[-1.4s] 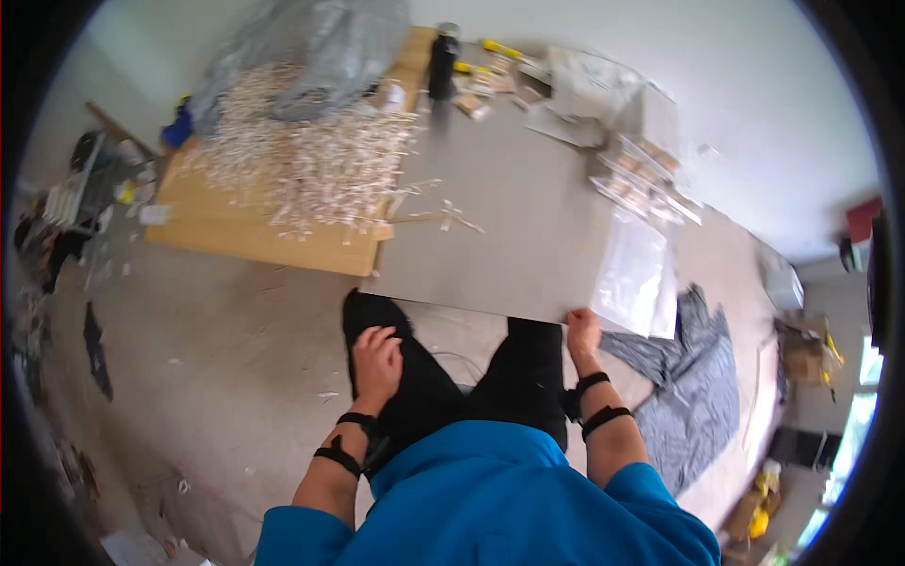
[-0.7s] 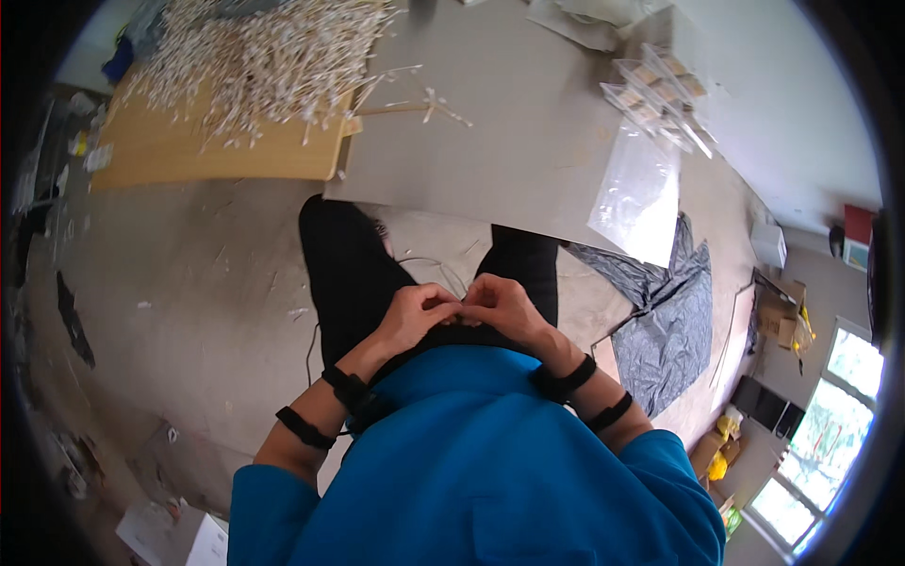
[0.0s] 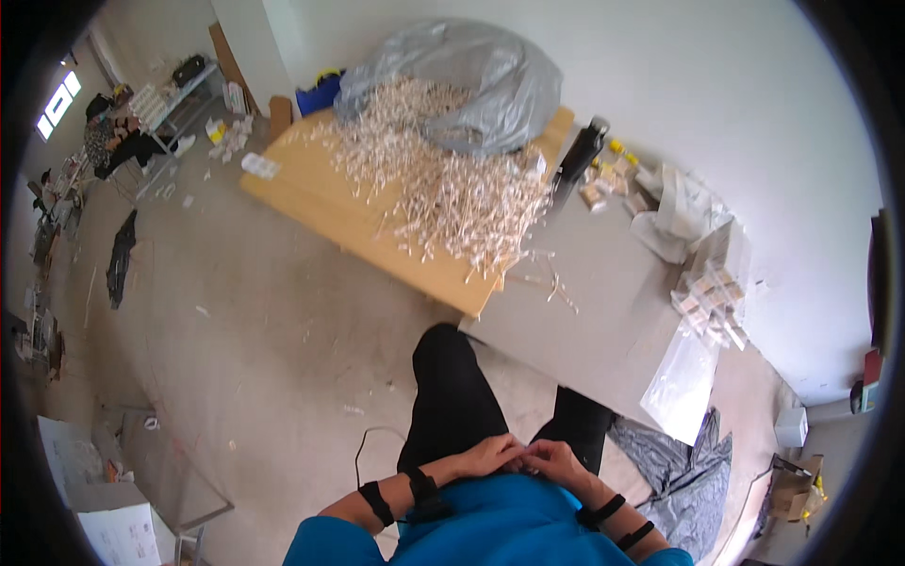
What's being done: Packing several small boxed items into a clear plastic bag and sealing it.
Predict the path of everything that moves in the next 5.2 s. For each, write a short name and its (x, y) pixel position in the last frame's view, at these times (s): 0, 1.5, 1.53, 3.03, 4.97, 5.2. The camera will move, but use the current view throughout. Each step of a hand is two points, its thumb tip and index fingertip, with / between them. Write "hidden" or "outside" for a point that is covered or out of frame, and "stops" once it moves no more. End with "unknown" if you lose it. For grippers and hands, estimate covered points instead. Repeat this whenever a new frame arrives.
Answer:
yellow rubber bands: hidden hidden hidden (646, 332) (525, 414) (515, 399)
left hand: (523, 448)/(520, 453) (541, 421)/(548, 431) (536, 418)/(544, 428) (473, 416)/(475, 417) (511, 388)/(514, 393) (515, 396)/(515, 397)
right hand: (526, 459)/(523, 457) (543, 422)/(540, 421) (541, 421)/(537, 421) (649, 333)/(650, 334) (555, 403)/(549, 399) (526, 402)/(523, 387)

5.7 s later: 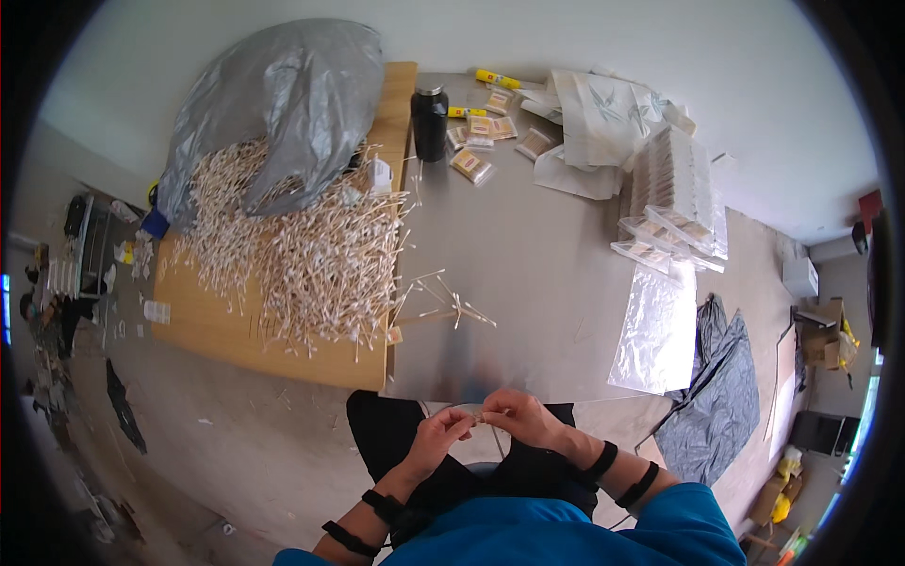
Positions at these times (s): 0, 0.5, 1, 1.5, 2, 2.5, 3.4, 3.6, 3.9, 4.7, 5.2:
yellow rubber bands: (475, 419) (455, 403) (396, 528) outside (180, 565) (154, 562) (81, 497) (76, 485) (68, 473) hidden hidden
left hand: (469, 420)/(472, 422) (441, 404)/(451, 408) (364, 530)/(386, 535) (242, 548)/(249, 550) outside/(199, 565) (157, 565)/(157, 563) (83, 503)/(83, 498) (76, 488)/(77, 483) (67, 476)/(68, 472) unknown
right hand: (487, 413)/(488, 416) (473, 390)/(461, 406) (413, 540)/(413, 550) (239, 554)/(268, 557) (187, 564)/(202, 565) (143, 552)/(147, 556) (78, 493)/(80, 495) (70, 479)/(75, 484) (67, 470)/(67, 470) unknown

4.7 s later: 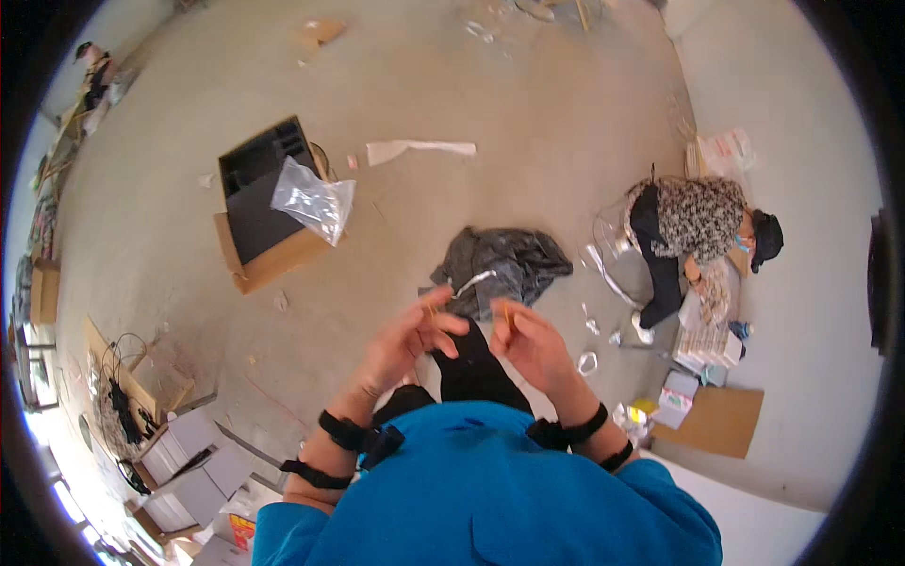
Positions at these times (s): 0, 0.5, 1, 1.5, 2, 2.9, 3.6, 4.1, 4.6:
yellow rubber bands: (503, 314) (468, 58) outside outside outside hidden outside outside outside
left hand: (424, 311)/(450, 296) (443, 64)/(451, 62) outside outside outside outside outside outside outside
right hand: (520, 319)/(496, 311) (477, 61)/(461, 53) outside outside outside outside outside outside outside

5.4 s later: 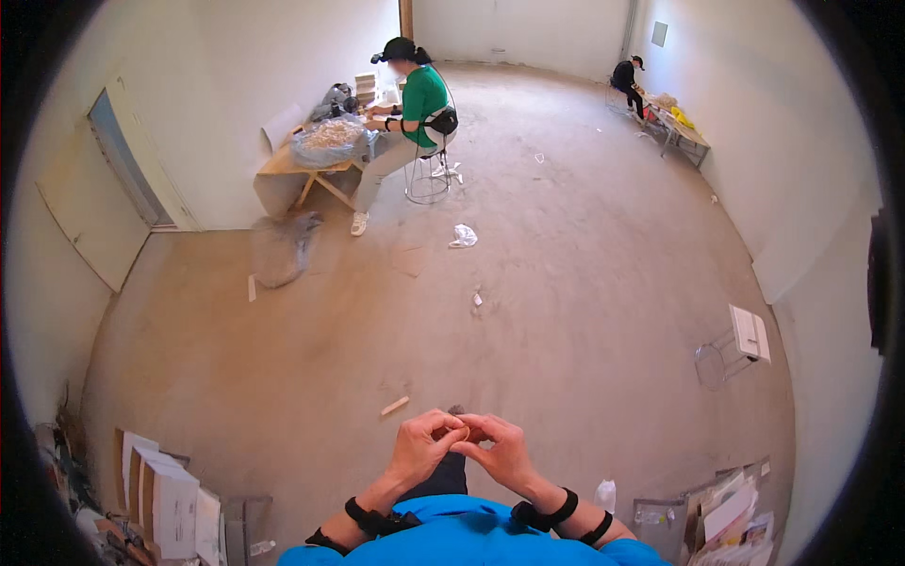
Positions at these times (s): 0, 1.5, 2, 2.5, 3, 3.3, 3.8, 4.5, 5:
yellow rubber bands: (462, 429) (533, 80) (511, 73) (464, 64) (409, 77) (389, 87) (364, 112) (359, 120) (361, 121)
left hand: (463, 430)/(463, 428) (525, 95)/(530, 98) (511, 85)/(511, 87) (463, 75)/(464, 76) (410, 83)/(407, 84) (388, 92)/(385, 94) (363, 120)/(362, 123) (361, 129)/(360, 131) (362, 130)/(361, 133)
right hand: (459, 441)/(461, 418) (536, 94)/(534, 97) (512, 85)/(512, 86) (467, 72)/(466, 74) (460, 80)/(459, 82) (451, 82)/(450, 84) (448, 83)/(450, 85) unknown

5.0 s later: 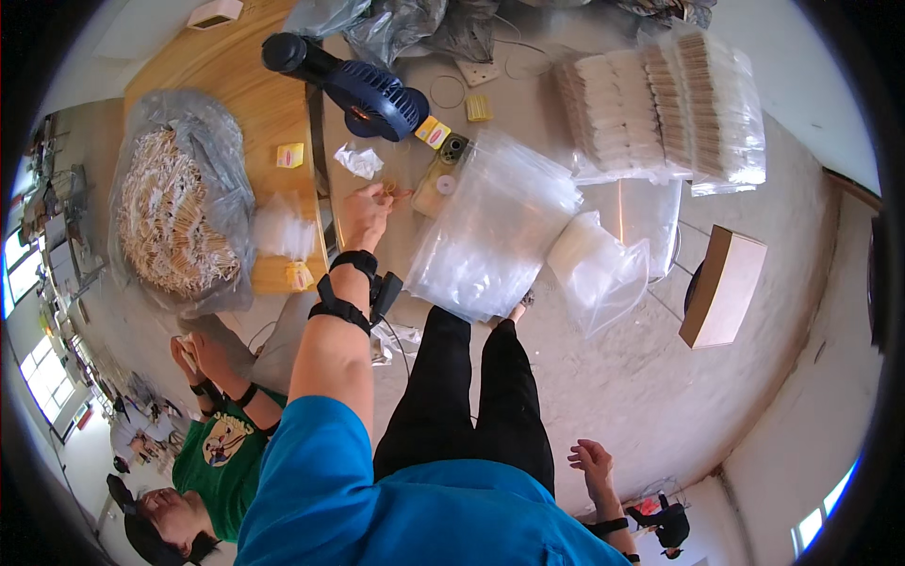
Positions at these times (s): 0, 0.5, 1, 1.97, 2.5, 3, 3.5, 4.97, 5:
stack of small clear plastic bags: (284, 229) (284, 229) (276, 234) (285, 241) (305, 217) (344, 332) (389, 380) (488, 365) (488, 365)
clear plastic pack of small bags: (597, 272) (597, 272) (597, 272) (597, 272) (597, 272) (597, 272) (597, 272) (589, 251) (590, 251)
left hand: (390, 193)/(387, 189) (372, 312)/(381, 307) (278, 267)/(287, 261) (187, 300)/(184, 293) (285, 222)/(287, 213) (341, 345)/(356, 336) (419, 418)/(421, 392) (482, 377)/(501, 359) (482, 377)/(501, 360)

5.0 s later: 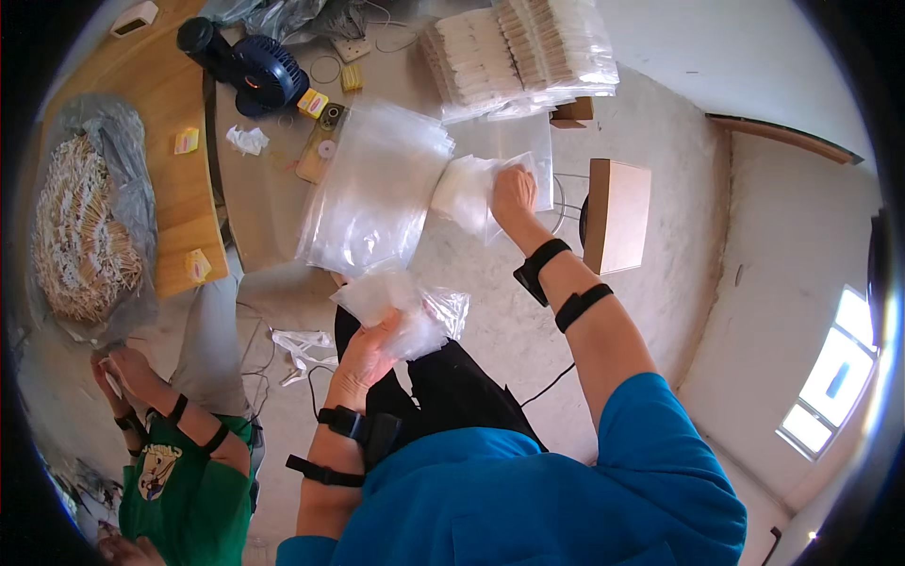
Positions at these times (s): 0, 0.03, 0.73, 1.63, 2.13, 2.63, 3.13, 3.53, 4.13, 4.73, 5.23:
stack of small clear plastic bags: (396, 308) (397, 309) (410, 293) (409, 187) (380, 233) (336, 289) (283, 347) (237, 370) (290, 397) stops
handful of small clear plastic bags: hidden hidden hidden (528, 193) (433, 263) hidden hidden hidden hidden hidden hidden
left hand: (391, 313)/(407, 297) (391, 313)/(408, 298) (409, 296)/(421, 277) (451, 219)/(459, 201) (380, 272)/(393, 251) (421, 353)/(397, 293) (307, 360)/(315, 325) (239, 383)/(241, 357) (286, 413)/(297, 393) (293, 398)/(299, 381) (288, 399)/(294, 384)
right hand: (502, 187)/(501, 186) (502, 187)/(500, 185) (543, 193)/(551, 177) (553, 232)/(541, 188) (453, 275)/(429, 245) (397, 311)/(385, 283) (329, 374)/(342, 344) (260, 395)/(280, 381) (198, 265)/(201, 244) (199, 257)/(198, 241) (194, 141)/(190, 116)

